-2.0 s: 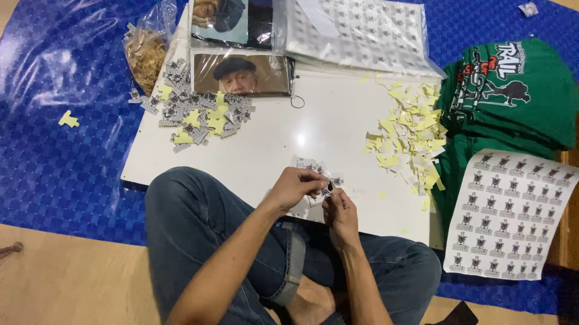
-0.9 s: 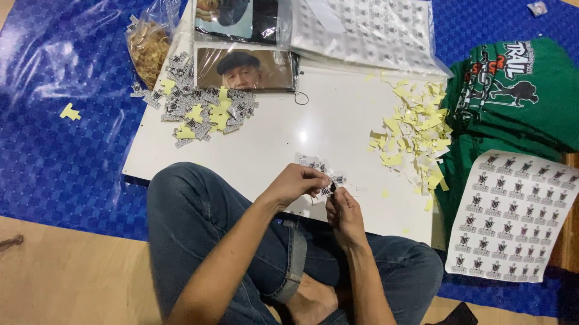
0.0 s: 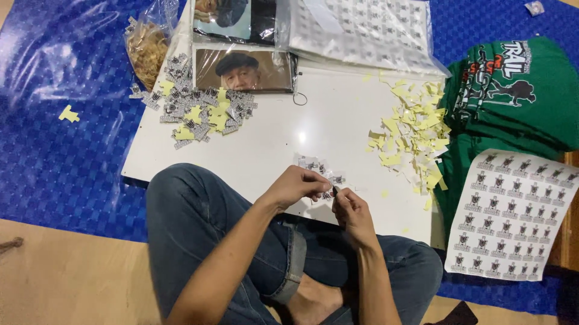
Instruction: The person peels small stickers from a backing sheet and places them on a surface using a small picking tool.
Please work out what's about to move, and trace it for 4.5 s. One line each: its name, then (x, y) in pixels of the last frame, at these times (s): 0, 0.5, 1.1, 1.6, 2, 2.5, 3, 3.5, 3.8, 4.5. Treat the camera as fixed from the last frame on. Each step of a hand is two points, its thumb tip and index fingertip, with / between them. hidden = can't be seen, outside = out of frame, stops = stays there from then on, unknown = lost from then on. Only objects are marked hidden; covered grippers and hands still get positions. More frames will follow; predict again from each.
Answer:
black thread snips: (336, 192) (335, 190) (334, 191) (332, 192) (360, 192) (353, 187) (358, 183) (330, 185) (335, 189) (340, 188)
trimmed logo sticker: (329, 190) (330, 188) (330, 189) (327, 190) (325, 181) (334, 185) (329, 170) (289, 163) (285, 139) (243, 122)
left hand: (327, 187)/(329, 183) (327, 183)/(329, 180) (328, 185)/(330, 181) (326, 186)/(328, 182) (323, 179)/(323, 171) (332, 188)/(325, 184) (326, 180)/(323, 163) (289, 178)/(279, 154) (287, 151)/(280, 131) (244, 122)/(245, 118)
right hand: (337, 192)/(334, 201) (338, 188)/(335, 198) (336, 190)/(334, 196) (334, 191)/(333, 199) (368, 184)/(352, 183) (343, 182)/(341, 190) (351, 181)/(347, 183) (327, 189)/(327, 175) (326, 187)/(326, 183) (327, 184)/(328, 179)

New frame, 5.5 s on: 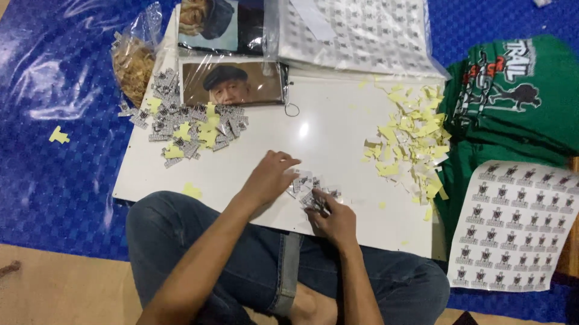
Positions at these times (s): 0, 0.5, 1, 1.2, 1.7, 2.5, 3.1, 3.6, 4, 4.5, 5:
black thread snips: (321, 204) (325, 207) (351, 206) (369, 203) (362, 200) (345, 209) (339, 226) (330, 224) (317, 225) (320, 222) (321, 221)
white logo sticker: hidden hidden (331, 207) (348, 201) (341, 200) (318, 202) (317, 215) (308, 207) (304, 205) (306, 210) (308, 208)
left hand: (295, 177)/(298, 164) (304, 193)/(308, 177) (304, 190)/(302, 187) (299, 189)/(299, 185) (309, 202)/(309, 185) (314, 209)/(313, 196) (320, 226)/(318, 220) (315, 214)/(308, 211) (307, 211)/(298, 214) (316, 219)/(311, 218) (315, 216)/(309, 222)
right hand: (311, 214)/(314, 190) (309, 217)/(320, 196) (335, 207)/(338, 205) (353, 201)/(354, 200) (347, 198)/(349, 193) (330, 208)/(332, 205) (325, 224)/(323, 231) (337, 217)/(317, 222) (322, 219)/(309, 226) stops

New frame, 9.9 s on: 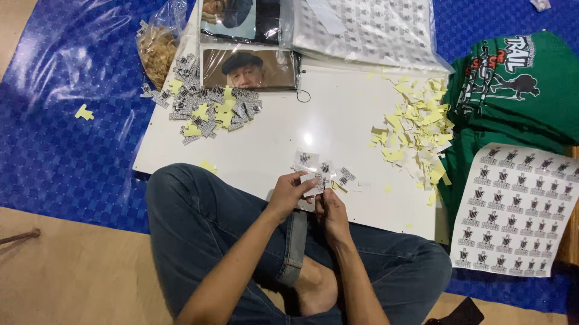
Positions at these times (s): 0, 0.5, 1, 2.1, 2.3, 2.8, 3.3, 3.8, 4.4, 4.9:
right hand: (326, 190)/(317, 199) (325, 192)/(315, 189) (327, 194)/(324, 193) (325, 193)/(322, 194) (324, 194)/(321, 195) (326, 193)/(325, 194) stops

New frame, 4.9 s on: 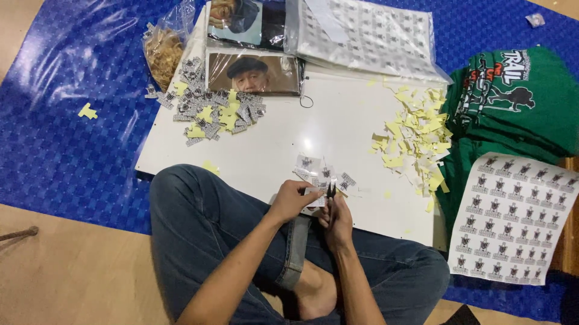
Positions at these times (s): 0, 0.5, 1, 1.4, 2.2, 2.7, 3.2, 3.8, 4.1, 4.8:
white logo sticker: (315, 197) (314, 192) (318, 187) (319, 190) (317, 185) (317, 185) (317, 187) stops
right hand: (336, 193)/(330, 199) (313, 198)/(317, 203) (322, 195)/(326, 197) (324, 194)/(323, 199) (332, 192)/(328, 195) (346, 190)/(330, 187) (333, 193)/(321, 199) (333, 193)/(326, 203) stops

